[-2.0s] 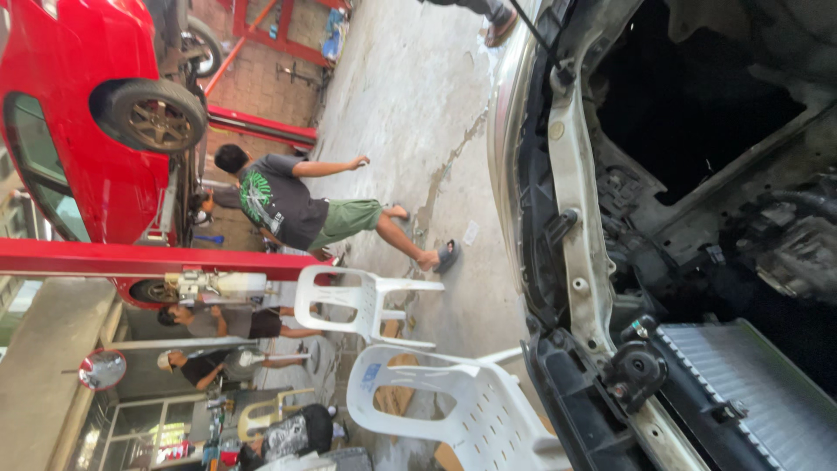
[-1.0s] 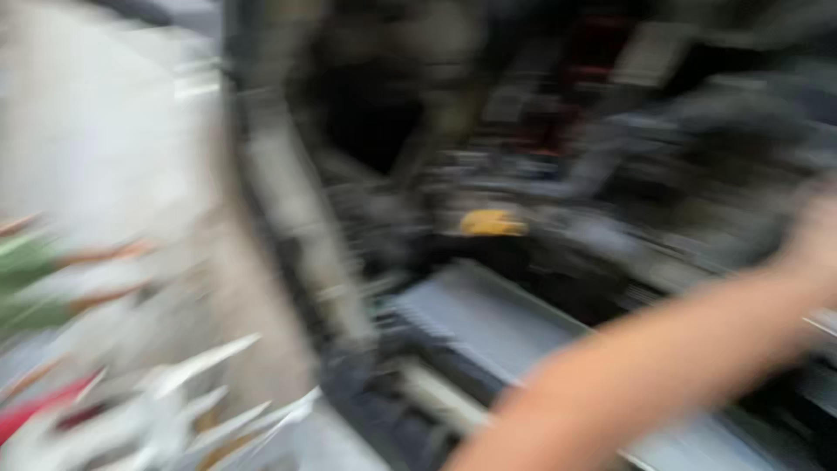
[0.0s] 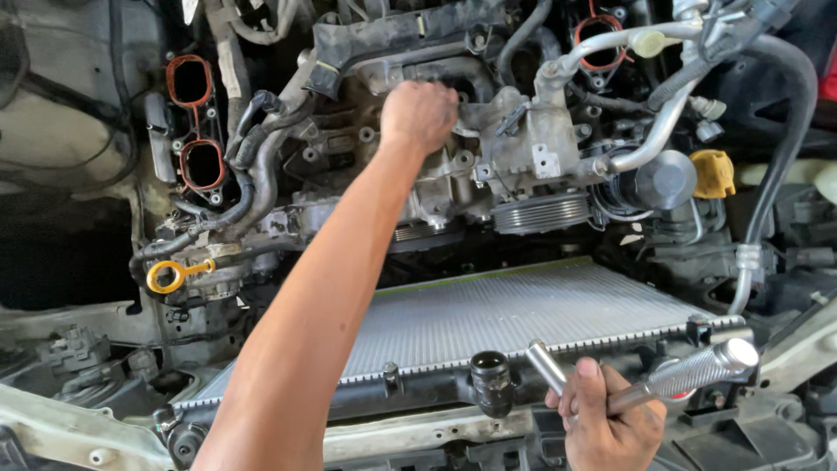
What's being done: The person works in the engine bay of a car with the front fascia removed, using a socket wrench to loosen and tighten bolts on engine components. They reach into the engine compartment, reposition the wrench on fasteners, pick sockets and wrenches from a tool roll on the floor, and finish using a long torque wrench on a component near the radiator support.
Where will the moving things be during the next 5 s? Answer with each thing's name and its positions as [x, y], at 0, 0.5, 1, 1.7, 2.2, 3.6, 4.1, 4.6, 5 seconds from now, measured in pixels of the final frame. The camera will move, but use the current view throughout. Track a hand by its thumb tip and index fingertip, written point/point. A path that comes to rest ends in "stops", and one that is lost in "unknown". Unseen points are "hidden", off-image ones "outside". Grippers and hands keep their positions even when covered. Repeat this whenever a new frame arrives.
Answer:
chrome ratchet wrench: [660, 386] [660, 388] [666, 390] [657, 384] [655, 381] [658, 383] [662, 382] [657, 382] [647, 365]
chrome deep socket: [547, 366] [549, 367] [551, 365] [549, 362] [548, 361] [546, 363] [545, 363] [545, 363] [542, 350]
left hand: [451, 109]/[444, 110] [445, 113]/[440, 106] [449, 110]/[433, 118] [443, 114]/[440, 106] [449, 115]/[444, 115] [437, 117]/[440, 111] [434, 122]/[437, 104] [456, 107]/[440, 111] [420, 196]/[406, 200]
right hand: [591, 359]/[569, 403] [591, 361]/[568, 400] [595, 359]/[570, 401] [595, 353]/[569, 394] [595, 352]/[568, 395] [591, 355]/[565, 400] [592, 354]/[564, 397] [590, 352]/[563, 391] [573, 353]/[552, 375]

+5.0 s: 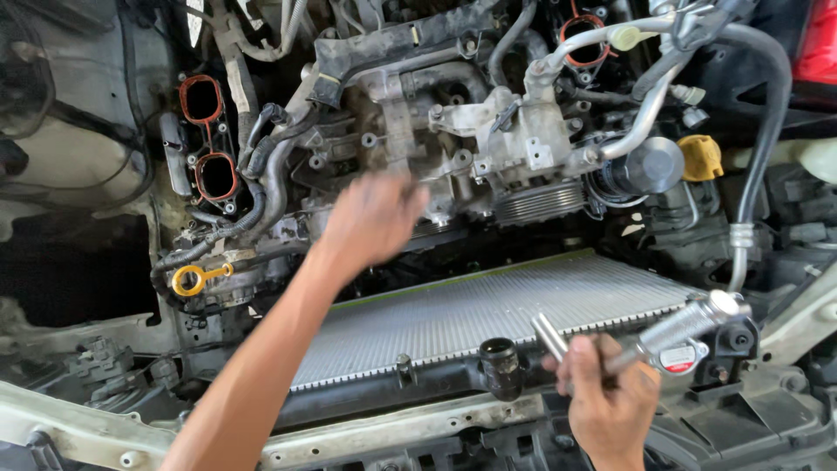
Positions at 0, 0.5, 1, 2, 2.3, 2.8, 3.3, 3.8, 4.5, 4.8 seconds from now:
chrome ratchet wrench: [651, 343] [499, 298] [534, 252] [544, 235] [543, 233] [547, 234] [504, 243] [528, 241] [528, 284] outside
chrome deep socket: [549, 335] [473, 242] [477, 213] [485, 192] [484, 191] [485, 191] [476, 197] [480, 196] [485, 243] [427, 421]
left hand: [424, 194]/[411, 200] [482, 241]/[503, 252] [494, 214]/[502, 220] [495, 200]/[501, 201] [493, 197]/[508, 198] [498, 196]/[517, 194] [487, 192]/[513, 193] [483, 193]/[508, 192] [463, 224]/[483, 236] [431, 416]/[428, 362]
right hand: [579, 336]/[561, 360] [485, 294]/[484, 290] [552, 251]/[554, 241] [606, 226]/[603, 231] [602, 219]/[597, 227] [594, 226]/[592, 226] [498, 247]/[511, 241] [540, 237]/[549, 230] [538, 290]/[546, 279] outside

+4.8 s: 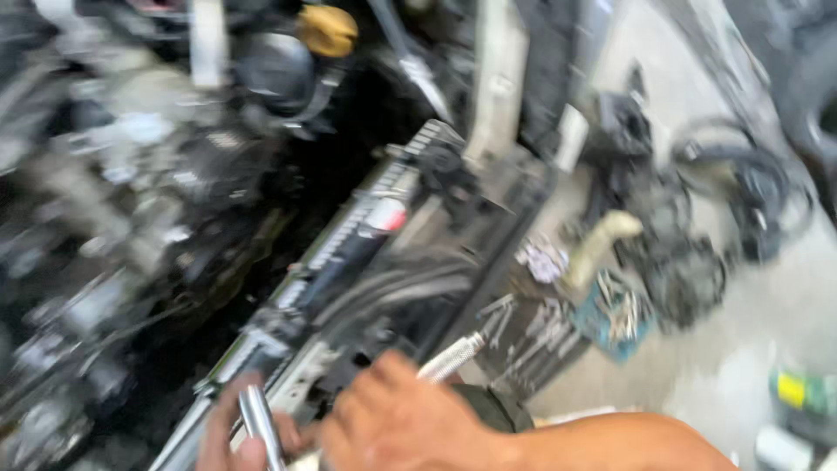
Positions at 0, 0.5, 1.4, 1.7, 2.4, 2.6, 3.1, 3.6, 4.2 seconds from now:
chrome ratchet wrench: [425, 375] [500, 365] [525, 362] stops
chrome deep socket: [258, 416] [399, 378] [486, 355] [497, 350] [504, 350] [502, 352] [498, 355] [494, 369] [498, 371]
sliding T-handle bar: hidden [555, 353] [555, 353] [555, 357] [550, 371] [547, 369] [534, 364] [544, 366] [568, 364]
chrome socket extension bar: hidden [522, 382] [522, 382] [522, 382] [508, 395] stops
left hand: [258, 409]/[252, 362] [402, 466]/[393, 454] [486, 355]/[483, 348] [493, 346]/[495, 340] [545, 324]/[547, 321] [499, 342]/[507, 335] [484, 353]/[491, 347] [492, 371]/[492, 366] [503, 374]/[497, 371]
right hand: [355, 440]/[360, 418] outside [511, 355]/[509, 361] [543, 353]/[551, 357] [543, 371]/[537, 368] [541, 369]/[536, 368] [545, 382]/[540, 385] [520, 378]/[519, 382] [580, 363]/[588, 360]

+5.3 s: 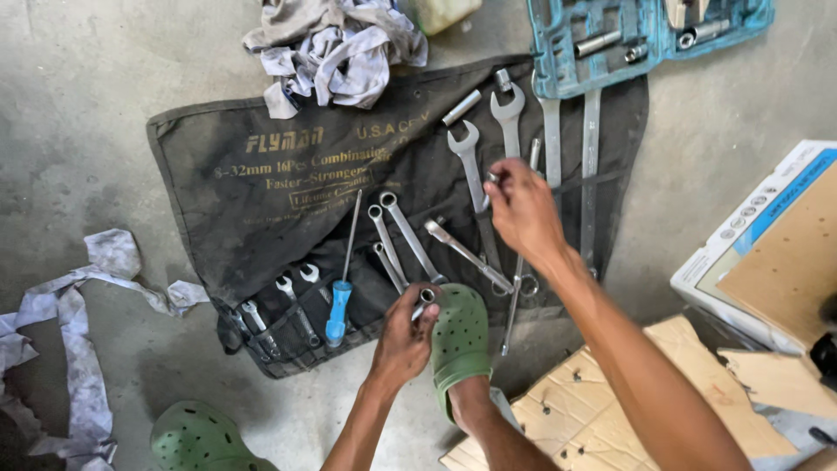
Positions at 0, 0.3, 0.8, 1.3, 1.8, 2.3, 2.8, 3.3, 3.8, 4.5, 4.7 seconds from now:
chrome deep socket: [422, 304] [425, 298] [411, 304] [442, 306] [426, 276] [426, 276] [426, 276] hidden hidden hidden hidden
slim chrome deep socket: [490, 190] [445, 269] [468, 300] [421, 312] [474, 332] [476, 366] [352, 316] [359, 304] [329, 298] [353, 325] [363, 327]
sliding T-handle bar: [530, 177] [530, 177] [530, 177] [533, 209] [572, 213] [634, 127] [411, 245] [383, 246] [396, 273] [398, 267] [405, 257]
chrome socket extension bar: [510, 318] [510, 318] [510, 319] [510, 319] [523, 355] [448, 329] [372, 303] [380, 307] [389, 311] [409, 325] [420, 324]
left hand: [437, 303]/[437, 296] [439, 296]/[435, 282] [414, 305]/[409, 300] [443, 310]/[431, 304] [510, 333]/[500, 318] [476, 383]/[475, 392] [368, 296]/[390, 296] [367, 299]/[369, 291] [338, 300]/[335, 287] [358, 331]/[365, 318] [368, 330]/[376, 319]
right hand: [485, 186]/[491, 168] [448, 274]/[446, 247] [479, 298]/[478, 287] [509, 256]/[520, 252] [552, 239]/[544, 248] [619, 148]/[594, 168] [442, 281]/[449, 270] [400, 285]/[421, 272] [436, 329]/[436, 331] [456, 325]/[469, 337] [460, 322]/[473, 335]

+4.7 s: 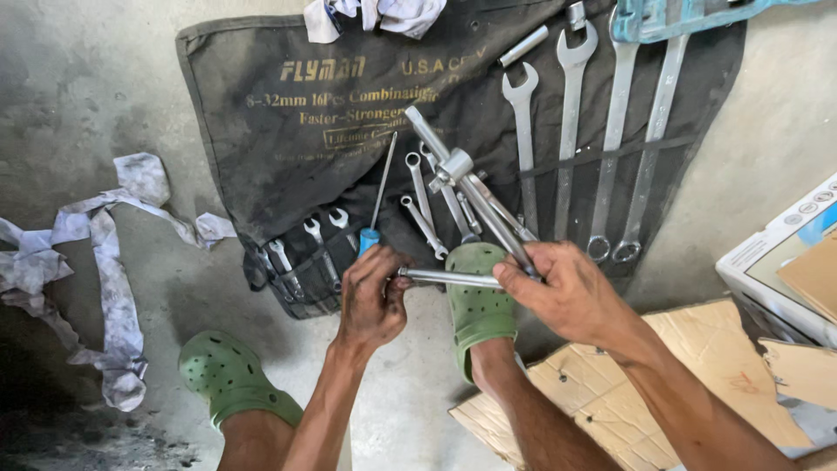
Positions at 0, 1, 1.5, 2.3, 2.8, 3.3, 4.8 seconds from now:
sliding T-handle bar: [472, 191] [475, 127] hidden hidden hidden hidden hidden
chrome socket extension bar: [451, 277] [324, 207] hidden hidden hidden hidden hidden
left hand: [398, 277]/[408, 267] [385, 246]/[388, 237] unknown
right hand: [498, 278]/[509, 293] [459, 212]/[483, 213] unknown

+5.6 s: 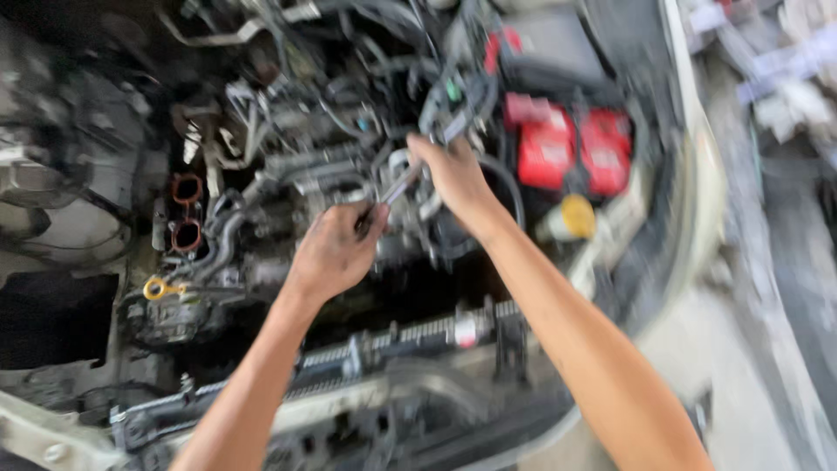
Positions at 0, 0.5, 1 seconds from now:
sliding T-handle bar: [408, 177] [401, 163] [404, 157]
chrome socket extension bar: [365, 222] [352, 191] hidden
left hand: [389, 215]/[375, 234] [378, 178]/[361, 194] [379, 168]/[364, 178]
right hand: [415, 127]/[416, 134] [430, 134]/[411, 159] [441, 132]/[415, 153]

